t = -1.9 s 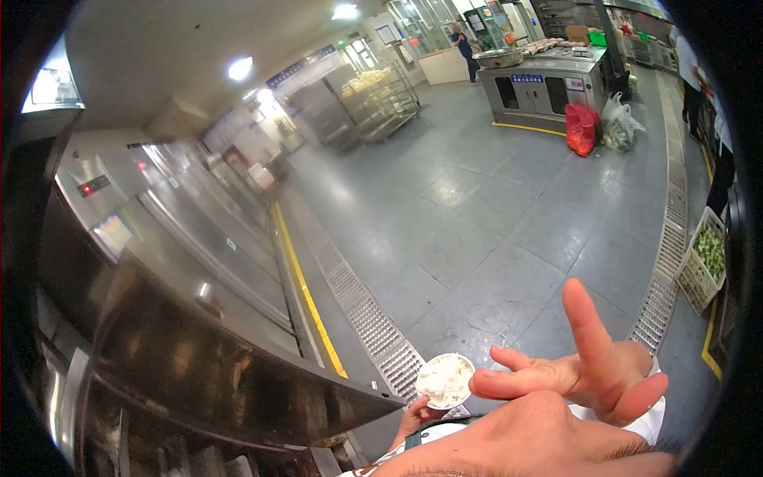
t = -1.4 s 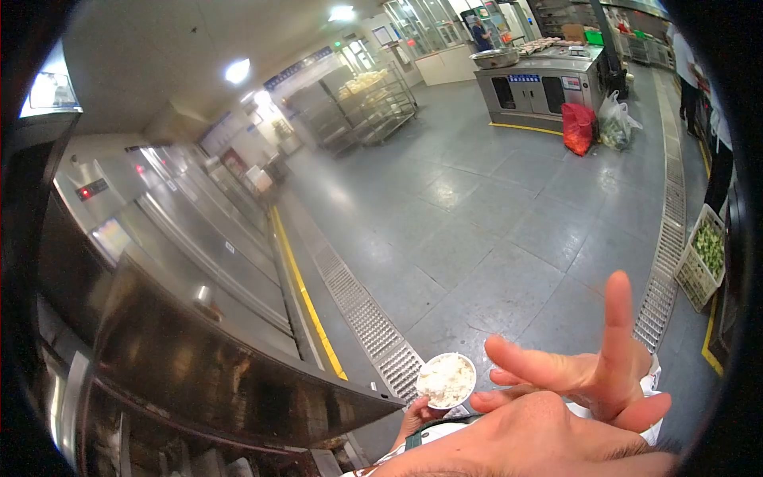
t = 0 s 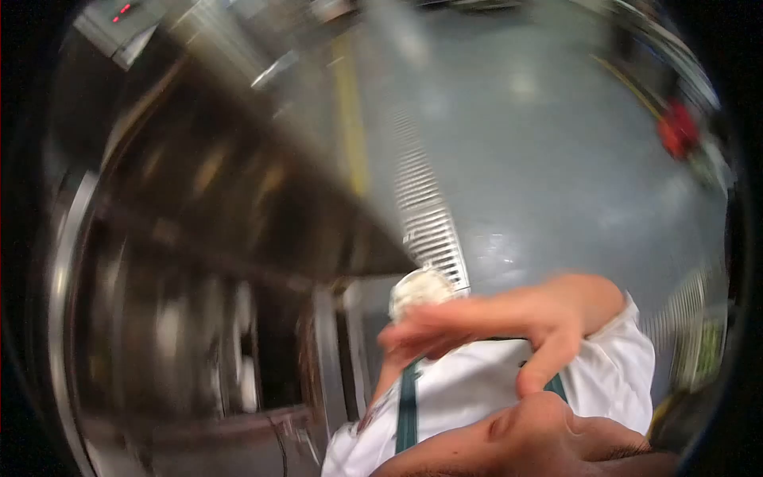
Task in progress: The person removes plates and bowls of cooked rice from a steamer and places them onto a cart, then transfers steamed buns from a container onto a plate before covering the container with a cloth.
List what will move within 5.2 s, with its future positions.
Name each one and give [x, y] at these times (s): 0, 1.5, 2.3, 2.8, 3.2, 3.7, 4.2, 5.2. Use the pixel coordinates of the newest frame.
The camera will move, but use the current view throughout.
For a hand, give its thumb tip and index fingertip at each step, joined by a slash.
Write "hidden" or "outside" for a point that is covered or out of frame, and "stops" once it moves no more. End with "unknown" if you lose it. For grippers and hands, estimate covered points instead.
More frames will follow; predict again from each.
small white bowl of rice: [422, 295] [406, 260] [371, 188] [386, 182] [424, 165] [433, 164] [505, 243] [529, 258]
white plate of loose rice: hidden [257, 302] [248, 291] [264, 289] [274, 286] [373, 318] [563, 337] [580, 339]
left hand: [405, 335]/[415, 319] [363, 313]/[352, 304] [264, 343]/[258, 342] [269, 333]/[257, 324] [286, 342]/[265, 335] [397, 397]/[358, 390] [552, 391]/[515, 384] [557, 395]/[530, 378]
right hand: [540, 398]/[414, 302] [419, 230]/[400, 245] [392, 156]/[368, 170] [403, 152]/[383, 166] [455, 146]/[425, 145] [454, 136]/[433, 149] [510, 203]/[496, 224] [570, 245]/[543, 265]

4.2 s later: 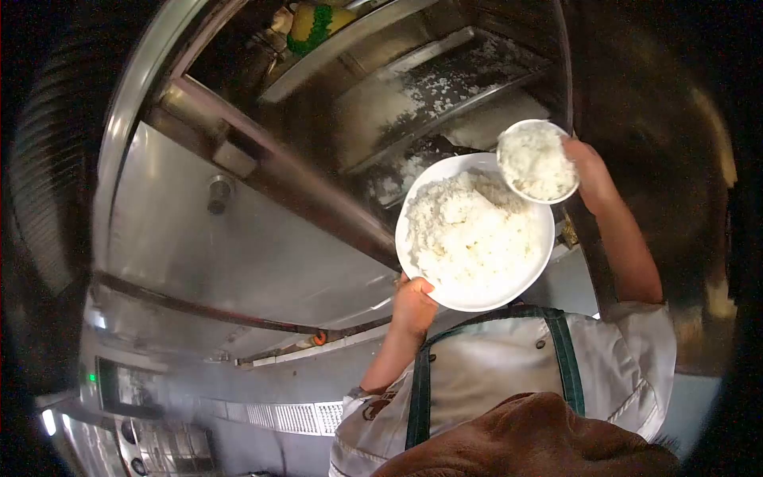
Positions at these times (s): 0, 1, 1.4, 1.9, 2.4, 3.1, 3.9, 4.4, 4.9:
small white bowl of rice: [538, 161] [544, 200] [558, 223] [569, 247] [574, 264] [579, 247] [553, 212] [543, 203] [560, 190]
white plate of loose rice: [475, 233] [487, 256] [469, 264] [482, 270] [482, 278] [496, 273] [484, 254] [480, 247] [493, 239]
white plate of heaped clumpy rice: outside outside outside [353, 46] [369, 41] [369, 44] [347, 80] [375, 151] [368, 207]
left hand: [431, 288]/[434, 251] [426, 294]/[442, 262] [345, 235]/[360, 198] [280, 93]/[276, 91] [298, 73]/[303, 73] [332, 83]/[309, 69] [283, 119]/[294, 109] [323, 183]/[331, 170] [325, 251]/[334, 231]
right hand: [564, 139]/[547, 146] [578, 240]/[552, 234] [577, 293]/[553, 259] [574, 316]/[558, 281] [572, 329]/[557, 296] [587, 317]/[575, 287] [577, 268]/[557, 246] [570, 245]/[548, 230] [588, 246]/[566, 222]

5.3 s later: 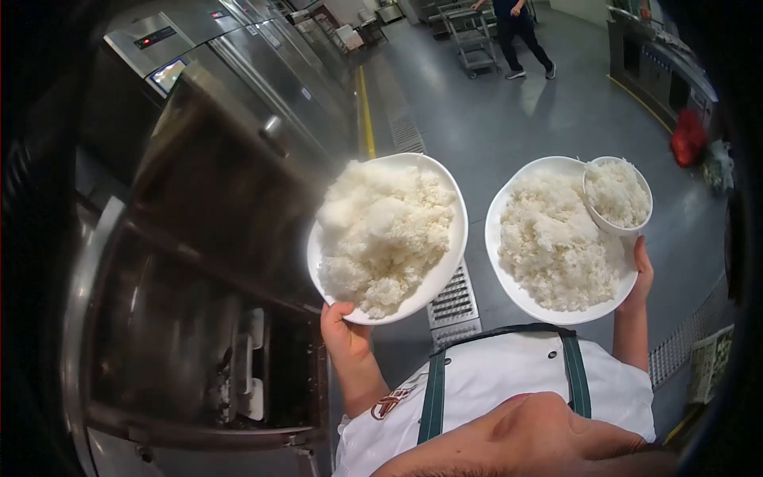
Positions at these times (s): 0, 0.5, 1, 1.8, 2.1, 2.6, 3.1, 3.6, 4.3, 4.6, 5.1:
small white bowl of rice: [616, 194] [607, 197] [621, 202] [645, 223] [644, 215] [632, 204] [631, 208] [663, 151] [652, 148] [659, 156] [653, 136]
white plate of heaped clumpy rice: [387, 238] [355, 243] [364, 244] [364, 242] [368, 241] [375, 236] [374, 224] stops
left hand: [348, 305]/[343, 279] [331, 305]/[317, 277] [343, 315]/[321, 282] [331, 310]/[323, 274] [328, 302]/[325, 269] [325, 292]/[337, 267] [289, 293]/[288, 281] [310, 256]/[325, 256] [572, 173]/[558, 119] [657, 198]/[630, 123] [627, 173]/[622, 156]
right hand: [641, 235]/[616, 221] [628, 237]/[603, 221] [637, 240]/[613, 224] [652, 275]/[630, 253] [654, 273]/[632, 254] [662, 248]/[632, 250] [657, 214]/[651, 234] [683, 183]/[677, 197] [674, 186]/[667, 205] [679, 197]/[668, 214] [671, 169]/[664, 184]

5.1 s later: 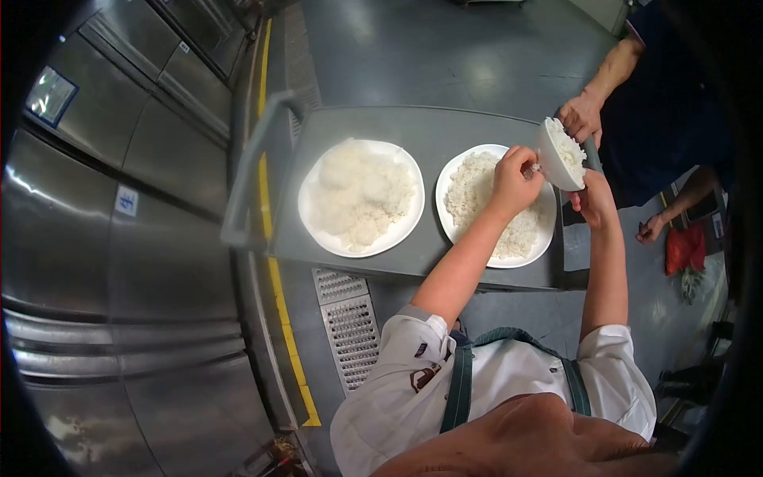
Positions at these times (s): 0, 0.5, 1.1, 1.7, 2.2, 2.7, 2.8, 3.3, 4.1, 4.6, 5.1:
small white bowl of rice: [561, 154] [560, 155] [555, 157] [558, 156] [530, 126] [440, 127] stops
left hand: [537, 176]/[535, 165] [520, 191]/[521, 181] [529, 173]/[529, 169] [541, 180]/[539, 178] [534, 228]/[534, 226] [482, 184]/[483, 182] [472, 173]/[474, 171] [498, 164]/[502, 154] [476, 435]/[480, 423] outside outside
right hand: [577, 168]/[569, 177] [578, 168]/[570, 177] [575, 168]/[565, 178] [576, 167]/[568, 177] [553, 138]/[544, 144] [464, 116]/[465, 128] [474, 107]/[477, 111] [518, 180]/[511, 160] [469, 400]/[457, 396] outside outside

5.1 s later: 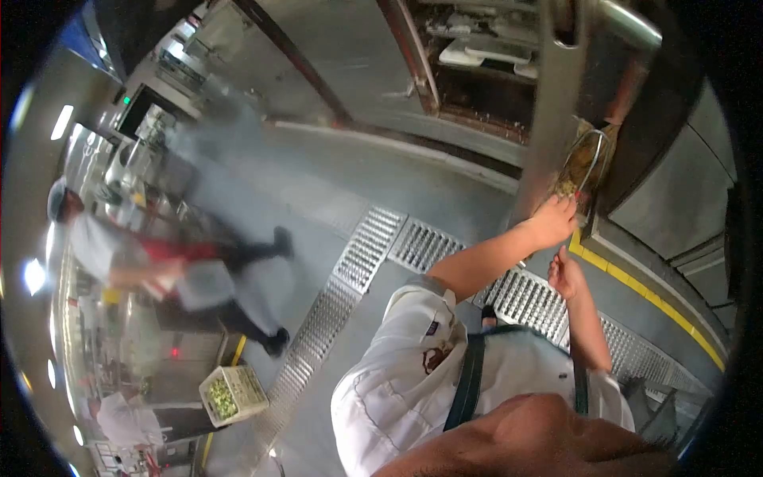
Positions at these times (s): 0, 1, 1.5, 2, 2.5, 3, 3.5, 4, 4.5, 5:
gray utility cart: [656, 411] [656, 411] [656, 411] [656, 411] [656, 411] [656, 411] [656, 411] [656, 411] hidden [645, 475]
stainless steel steamer door: [566, 107] outside outside outside outside outside outside hidden hidden hidden
left hand: [562, 233]/[562, 219] [397, 81]/[397, 78] [410, 77]/[413, 74] [441, 95]/[448, 93] [487, 76]/[495, 82] [601, 163]/[603, 173] [699, 268]/[696, 266] unknown
right hand: [561, 250]/[557, 262] outside outside outside [494, 23]/[480, 19] [659, 75]/[647, 73] [682, 365]/[691, 383] unknown

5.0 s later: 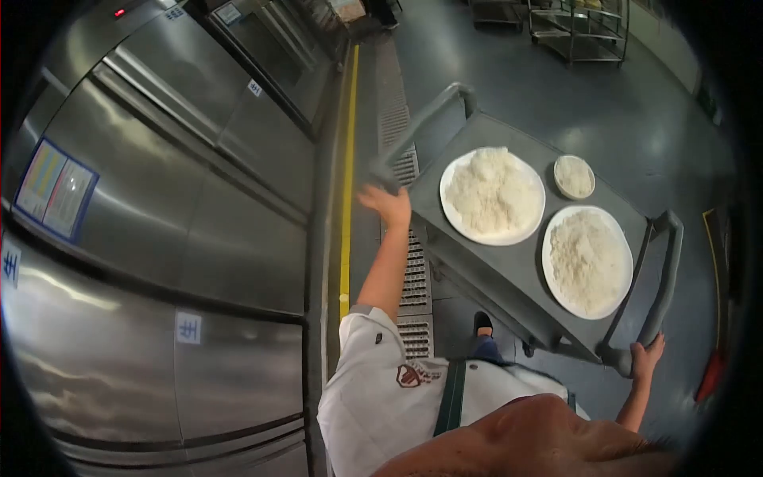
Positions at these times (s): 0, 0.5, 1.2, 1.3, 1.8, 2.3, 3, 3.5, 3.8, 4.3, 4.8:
gray utility cart: [535, 233] [544, 228] [537, 197] [527, 178] [489, 71] [453, 22] outside outside outside outside outside
left hand: [399, 188]/[364, 188] [422, 288]/[395, 278] [385, 310]/[369, 299] [370, 308]/[354, 301] [403, 152]/[389, 150] [393, 121]/[383, 127] [386, 26]/[382, 28] outside outside outside outside
right hand: [638, 350]/[660, 331] [635, 326]/[651, 289] [581, 268]/[600, 242] [570, 241]/[588, 216] [511, 80]/[519, 69] [463, 28]/[463, 21] outside outside outside outside outside

